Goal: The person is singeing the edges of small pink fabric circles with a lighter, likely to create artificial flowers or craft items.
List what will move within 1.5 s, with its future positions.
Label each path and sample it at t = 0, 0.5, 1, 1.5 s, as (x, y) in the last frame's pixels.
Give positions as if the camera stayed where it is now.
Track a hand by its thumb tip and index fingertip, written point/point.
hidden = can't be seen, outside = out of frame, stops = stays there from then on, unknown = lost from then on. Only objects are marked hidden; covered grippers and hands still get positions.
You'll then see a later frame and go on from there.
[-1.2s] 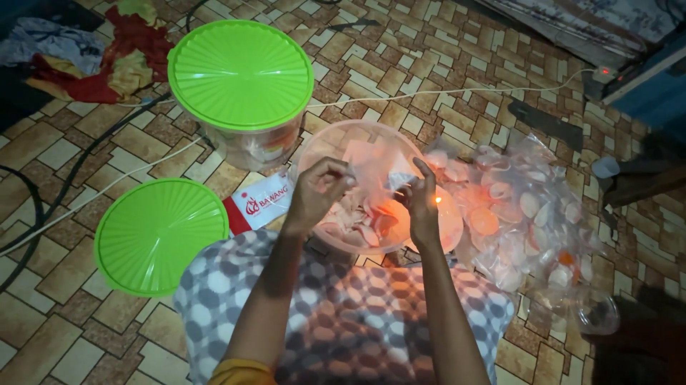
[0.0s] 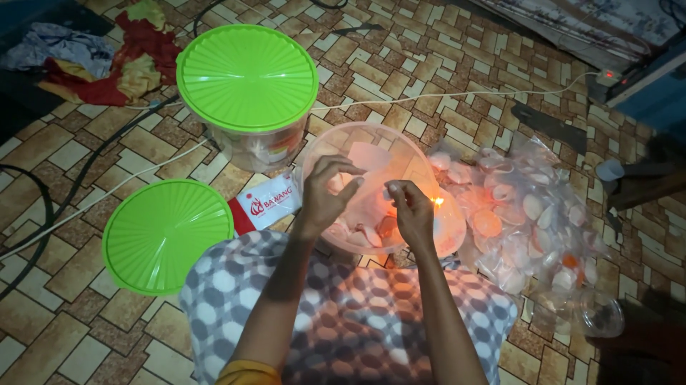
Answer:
left hand: (362, 182)/(360, 170) (378, 209)/(377, 197) (351, 185)/(356, 180) (365, 201)/(366, 185)
right hand: (391, 188)/(386, 187) (372, 210)/(378, 202) (377, 198)/(375, 197) (377, 204)/(375, 196)

